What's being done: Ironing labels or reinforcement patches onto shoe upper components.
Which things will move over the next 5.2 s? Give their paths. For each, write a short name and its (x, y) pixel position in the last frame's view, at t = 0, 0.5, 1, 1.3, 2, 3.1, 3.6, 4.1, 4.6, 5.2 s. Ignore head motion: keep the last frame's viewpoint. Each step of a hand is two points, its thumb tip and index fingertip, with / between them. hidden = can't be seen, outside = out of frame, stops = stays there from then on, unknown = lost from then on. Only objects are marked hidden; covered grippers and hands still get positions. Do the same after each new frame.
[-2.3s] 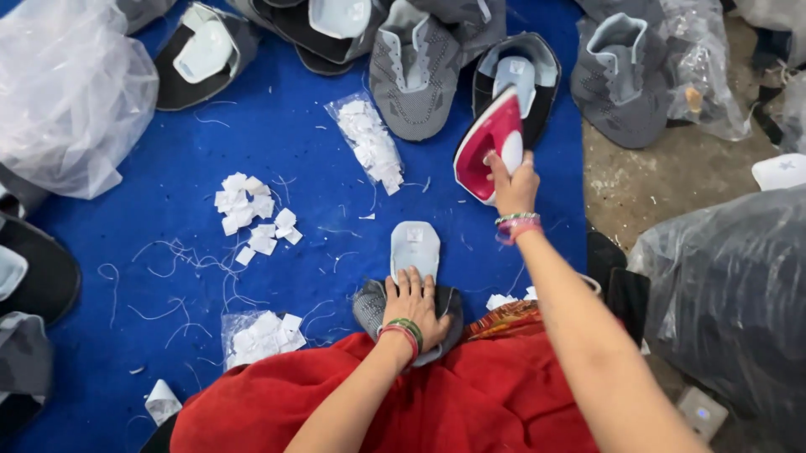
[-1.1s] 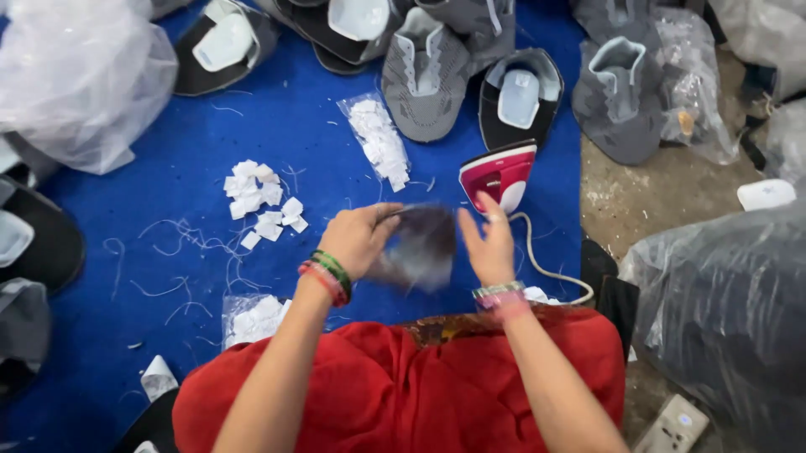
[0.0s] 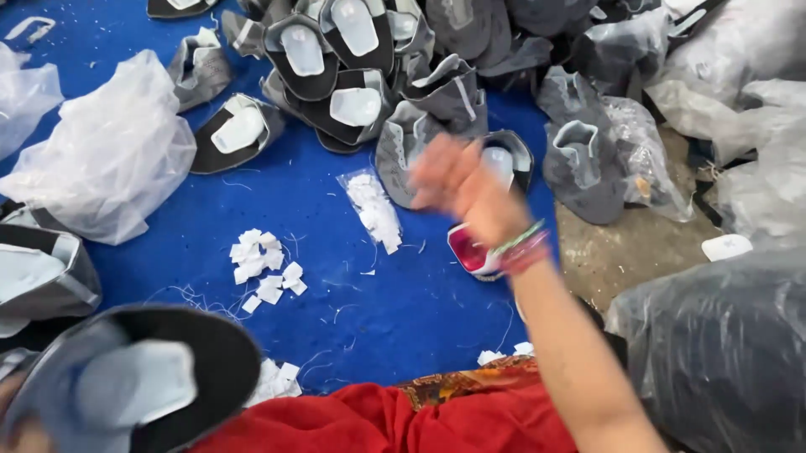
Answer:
gray shoe upper: (132, 381) (403, 259) (422, 271) (422, 323) (404, 325) (389, 329) (381, 328) stops
small white label: hidden hidden hidden hidden hidden (423, 287) (412, 278) (405, 276) (401, 288) (393, 272)
left hand: (49, 397)/(50, 373) (365, 234)/(367, 206) (412, 285)/(410, 266) (411, 291)/(400, 292) (401, 320)/(401, 301) (406, 325)/(403, 305) (406, 325)/(402, 307) (406, 325)/(402, 307) (406, 324)/(401, 304) (402, 302)/(392, 276)
right hand: (483, 145)/(439, 147) (444, 247)/(424, 238) (459, 232)/(431, 231) (449, 253)/(451, 243) (501, 309)/(505, 301) (427, 286)/(426, 279) (419, 278)/(419, 273) (409, 272)/(411, 261) (402, 291)/(405, 284) (401, 268)/(401, 264)

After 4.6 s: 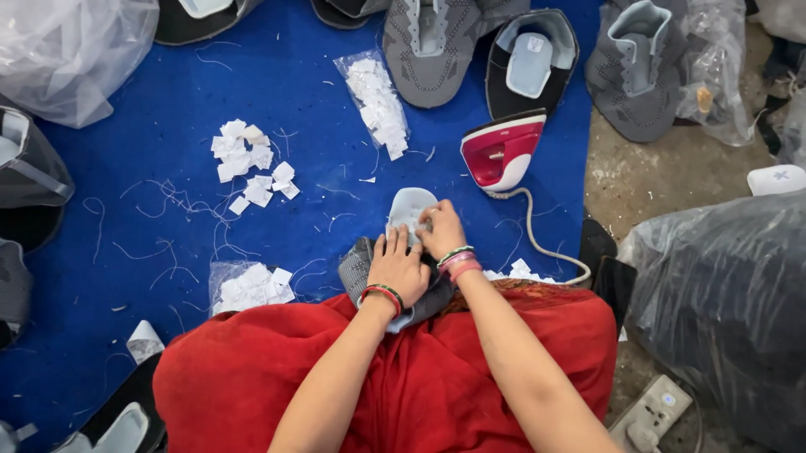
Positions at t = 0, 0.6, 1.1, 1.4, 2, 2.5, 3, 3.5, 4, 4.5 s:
pink and white iron: (502, 154) (502, 154) (502, 154) (502, 154) (452, 183) (464, 183) (445, 202) (458, 175) (450, 216) (467, 204)
small white label: (421, 224) (413, 205) (415, 205) (417, 204) (418, 208) (423, 203) stops
left hand: (423, 265)/(419, 242) (421, 241)/(412, 211) (423, 236)/(409, 207) (420, 239)/(409, 206) (420, 242)/(410, 207) (452, 299)/(427, 245) stops
right hand: (421, 227)/(424, 219) (422, 201)/(422, 197) (421, 206)/(419, 200) (456, 199)/(465, 191) (446, 179)/(469, 159) (426, 192)/(449, 177) (421, 202)/(441, 186) (423, 197)/(444, 178) (429, 216)/(448, 194) (435, 211)/(454, 192)

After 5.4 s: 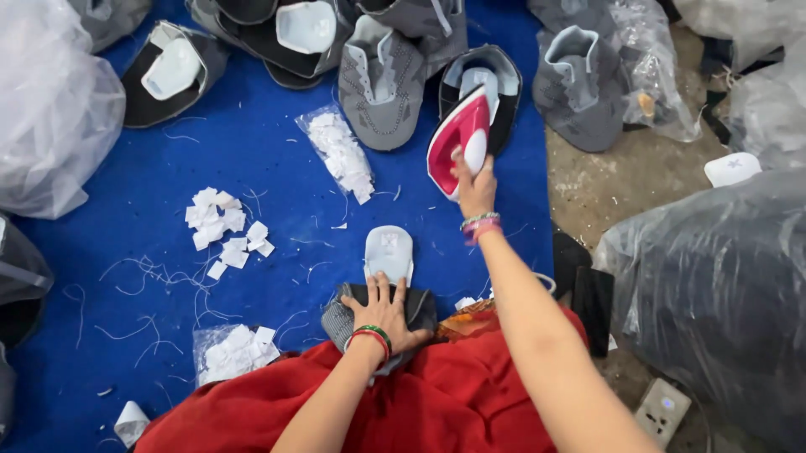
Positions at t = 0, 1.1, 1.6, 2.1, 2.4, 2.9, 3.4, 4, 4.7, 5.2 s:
pink and white iron: (460, 143) (456, 178) stops
gray shoe upper: (380, 315) (391, 257) hidden hidden hidden hidden hidden hidden hidden hidden
gray shoe upper: hidden hidden hidden outside (137, 268) (374, 228) (387, 308) (369, 316) (378, 311) (381, 313)
small white label: hidden hidden hidden hidden hidden hidden hidden (227, 251) (376, 240) (376, 239)
left hand: (429, 335)/(399, 275) (288, 278)/(286, 241) unknown
right hand: (456, 155)/(467, 154) (408, 216)/(393, 208) (468, 213)/(463, 216) outside (454, 346)/(445, 409) (433, 235)/(404, 225) (393, 322)/(387, 308) (370, 320)/(352, 308) (378, 307)/(387, 252) (378, 307)/(382, 243)

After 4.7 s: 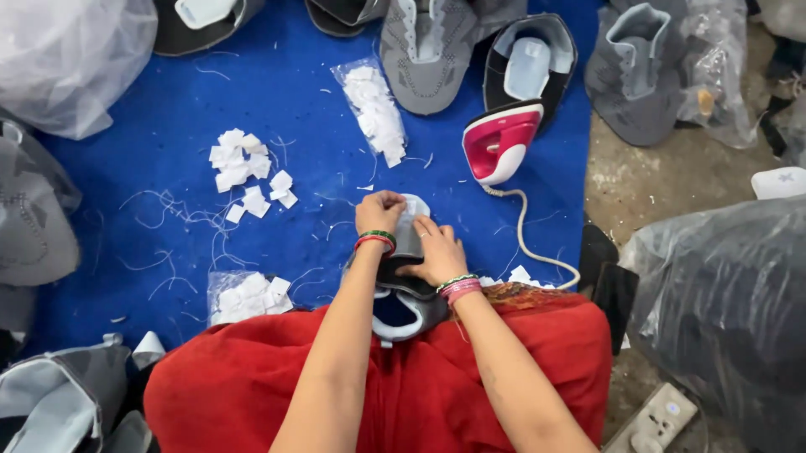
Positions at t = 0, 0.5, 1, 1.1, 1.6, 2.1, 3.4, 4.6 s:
pink and white iron: (501, 145) (501, 145) (501, 145) (501, 145) (500, 140) (447, 207) (450, 187) (447, 217)
left hand: (405, 206)/(403, 201) (400, 217)/(400, 204) (392, 238)/(402, 213) (393, 238)/(402, 214) (391, 240)/(401, 213) (395, 237)/(403, 215) (446, 303)/(430, 257) (442, 303)/(430, 255)
right hand: (402, 275)/(416, 221) (401, 276)/(412, 212) (405, 271)/(415, 208) (405, 272)/(416, 208) (487, 161)/(515, 156) (417, 215)/(440, 200) (416, 200)/(439, 181) (426, 215)/(448, 196)

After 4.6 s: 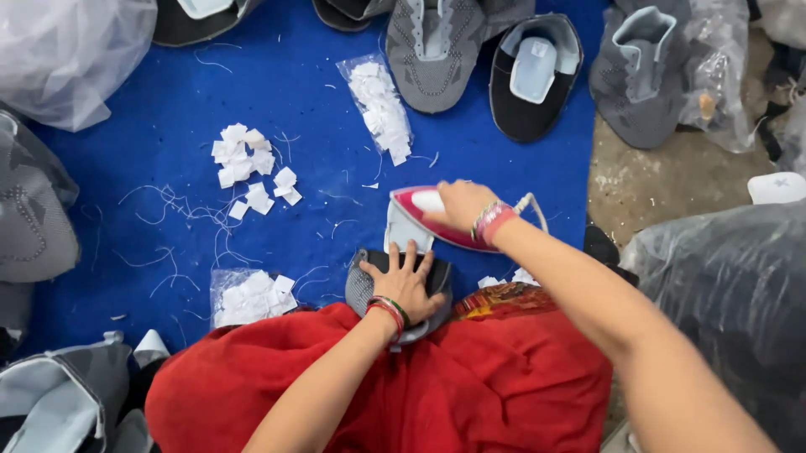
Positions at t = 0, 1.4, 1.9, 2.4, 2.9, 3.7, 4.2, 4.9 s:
pink and white iron: (447, 216) (524, 153) stops
gray shoe upper: (399, 284) (397, 283) (425, 228) hidden hidden hidden hidden hidden
gray shoe upper: (60, 400) (60, 400) (60, 400) (19, 324) (471, 185) (429, 268) (432, 266) (419, 263)
small white label: hidden hidden hidden hidden hidden hidden (397, 151) (404, 196)
left hand: (442, 301)/(428, 254) (441, 300)/(427, 251) (296, 216)/(282, 189) (89, 288)/(49, 274) (406, 160)/(393, 102) (416, 213)/(398, 214) (401, 163)/(391, 145) (392, 198)/(399, 192)
right hand: (425, 214)/(447, 196) (412, 200)/(417, 190) (442, 193)/(475, 180) (421, 190)/(411, 191) (483, 189)/(459, 175) (422, 299)/(409, 271) (409, 277)/(390, 264) (413, 255)/(428, 207)

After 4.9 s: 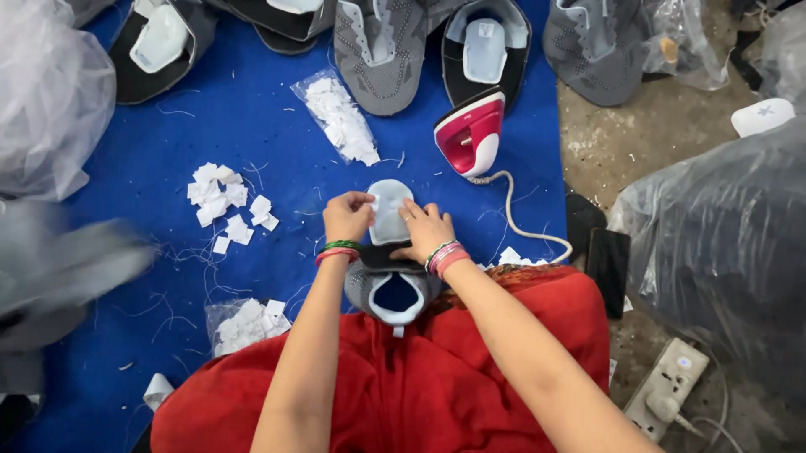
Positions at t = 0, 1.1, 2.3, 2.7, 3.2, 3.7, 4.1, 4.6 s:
pink and white iron: (471, 135) (471, 135) (419, 201) (434, 173) (427, 214) (446, 195) (420, 209) (428, 132)
gray shoe upper: (393, 267) (397, 268) (396, 276) (383, 284) stops
left hand: (364, 207)/(371, 200) (377, 231)/(385, 204) (377, 233)/(385, 204) (427, 277)/(407, 245) (435, 282)/(409, 245) stops
right hand: (394, 259)/(402, 209) (400, 259)/(394, 200) (396, 206)/(412, 180) (399, 188)/(421, 164) (407, 227)/(417, 200) (417, 213)/(433, 189) (395, 201)/(416, 180) (425, 133)/(458, 124)

